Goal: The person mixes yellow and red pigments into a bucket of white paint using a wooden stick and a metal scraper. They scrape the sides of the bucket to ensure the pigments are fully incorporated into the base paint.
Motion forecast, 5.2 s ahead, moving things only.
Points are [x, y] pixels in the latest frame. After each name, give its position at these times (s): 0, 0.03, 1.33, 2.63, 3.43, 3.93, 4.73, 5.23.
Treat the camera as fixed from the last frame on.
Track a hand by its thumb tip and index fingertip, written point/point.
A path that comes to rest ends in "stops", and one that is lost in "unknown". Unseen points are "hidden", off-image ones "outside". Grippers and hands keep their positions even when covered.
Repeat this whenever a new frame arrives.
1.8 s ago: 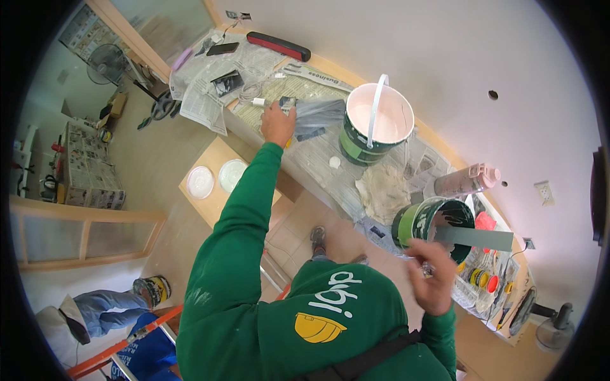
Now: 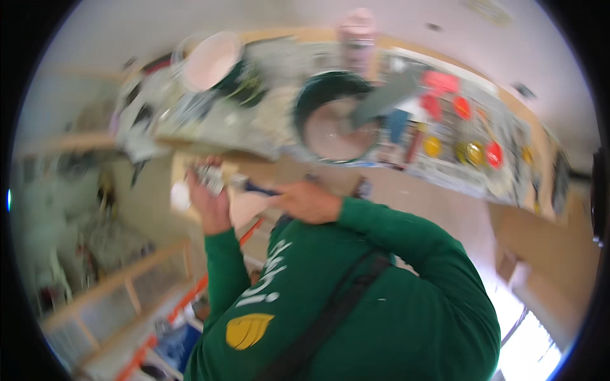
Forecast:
gray metal channel stirrer: [386, 97] [386, 97] [303, 80] [258, 59] [262, 68] [249, 94] [238, 70] [254, 73]
paintbrush with blue and yellow handle: [254, 188] [256, 192] [455, 138] [335, 134] [368, 145] [375, 139] [348, 133] [342, 114]
paintbrush packaging sleeve: [211, 178] [203, 178] [180, 139] stops
left hand: [180, 175]/[189, 166] [178, 172]/[186, 163] [300, 68]/[292, 67] [202, 12]/[214, 16] [192, 31]/[206, 22] [167, 63]/[197, 46] [136, 48]/[171, 28] [195, 34]/[214, 35]
right hand: [264, 205]/[267, 204] [274, 203]/[279, 203] [499, 162]/[488, 140] [364, 146]/[361, 133] [404, 141]/[394, 135] [406, 133]/[394, 126] [367, 130]/[362, 123] [381, 115]/[377, 109]

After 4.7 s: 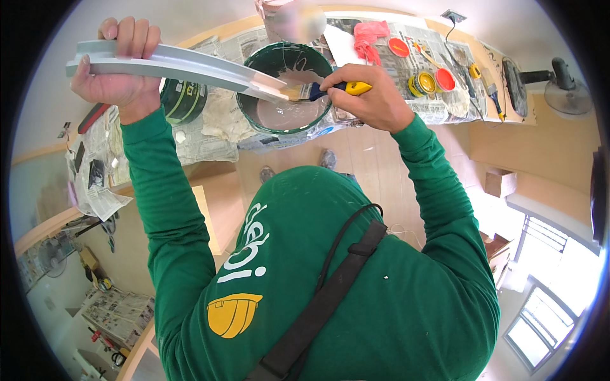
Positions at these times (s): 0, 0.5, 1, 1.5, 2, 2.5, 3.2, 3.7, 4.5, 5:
gray metal channel stirrer: [186, 66] [198, 66] [203, 53] [202, 88] [192, 74] [211, 64] [222, 63] [213, 71] [212, 74] [220, 72]
paintbrush with blue and yellow handle: [322, 90] [330, 73] [324, 93] [305, 67] [301, 61] [302, 64] [312, 85] [301, 78] [301, 85] [296, 85]
left hand: [77, 70]/[110, 39] [136, 38]/[156, 34] [124, 15]/[131, 29] [166, 61]/[165, 50] [194, 44]/[180, 34] [217, 44]/[200, 38] [232, 49]/[217, 41] [220, 50]/[205, 46] [221, 54]/[202, 46] [218, 56]/[200, 46]
right hand: [334, 92]/[327, 87] [346, 72]/[340, 68] [341, 98]/[335, 90] [299, 68]/[307, 59] [294, 75]/[301, 68] [293, 78]/[307, 73] [314, 100]/[313, 93] [302, 84]/[293, 77] [295, 85]/[313, 81] [294, 92]/[305, 88]

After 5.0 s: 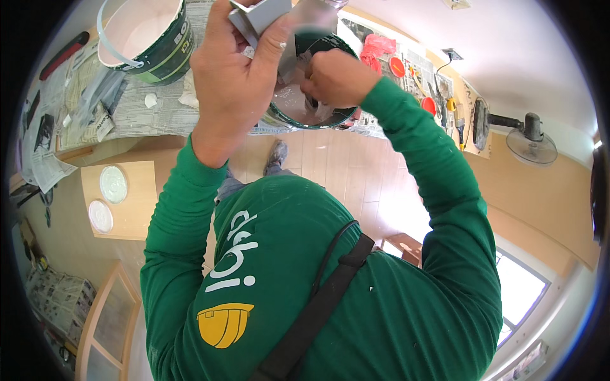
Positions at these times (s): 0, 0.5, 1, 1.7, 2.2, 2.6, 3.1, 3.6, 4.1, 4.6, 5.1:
gray metal channel stirrer: [274, 38] [242, 39] [197, 57] [199, 71] [209, 67] [206, 64] [200, 60] [192, 59] [194, 58] [204, 49] [211, 70]
paintbrush with blue and yellow handle: [309, 76] [373, 85] [375, 88] [336, 116] [367, 105] [355, 117] [349, 86] [357, 93] [374, 94] [380, 101] [384, 88]
left hand: [284, 18]/outside outside [91, 44]/[94, 34] [108, 68]/[102, 51] [103, 68]/[100, 51] [106, 67]/[103, 51] [91, 67]/[98, 39] [73, 67]/[79, 39] [85, 49]/[85, 41] [55, 79]/[92, 44] [57, 86]/[103, 55]
right hand: [306, 83]/[315, 82] [403, 87]/[387, 83] [393, 105]/[382, 89] [342, 142]/[344, 120] [385, 125]/[372, 107] [376, 136]/[361, 120] [380, 85]/[360, 82] [377, 90]/[362, 89] [400, 102]/[383, 94] [403, 107]/[390, 100] [416, 96]/[399, 84]

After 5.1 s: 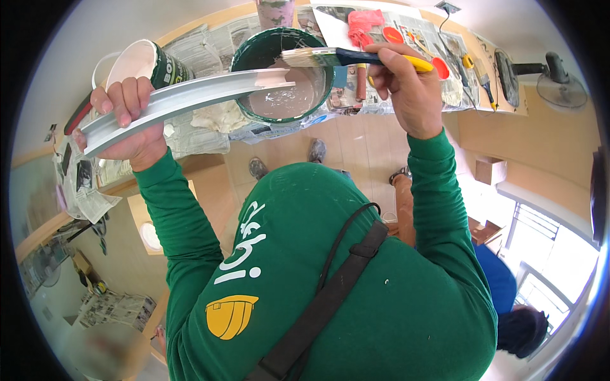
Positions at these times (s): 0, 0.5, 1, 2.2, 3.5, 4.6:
gray metal channel stirrer: [189, 97] [183, 100] [176, 112] [181, 109] [186, 103] [167, 97]
paintbrush with blue and yellow handle: [351, 57] [301, 74] [310, 52] [338, 69] [346, 74] [323, 68]
left hand: [77, 142]/[102, 114] [67, 146]/[97, 120] [57, 166]/[82, 149] [64, 159]/[90, 138] [69, 144]/[100, 126] [46, 149]/[59, 145]
right hand: [386, 52]/[367, 48] [306, 68]/[309, 68] [339, 39]/[323, 42] [360, 67]/[345, 66] [380, 65]/[361, 75] [339, 51]/[333, 65]

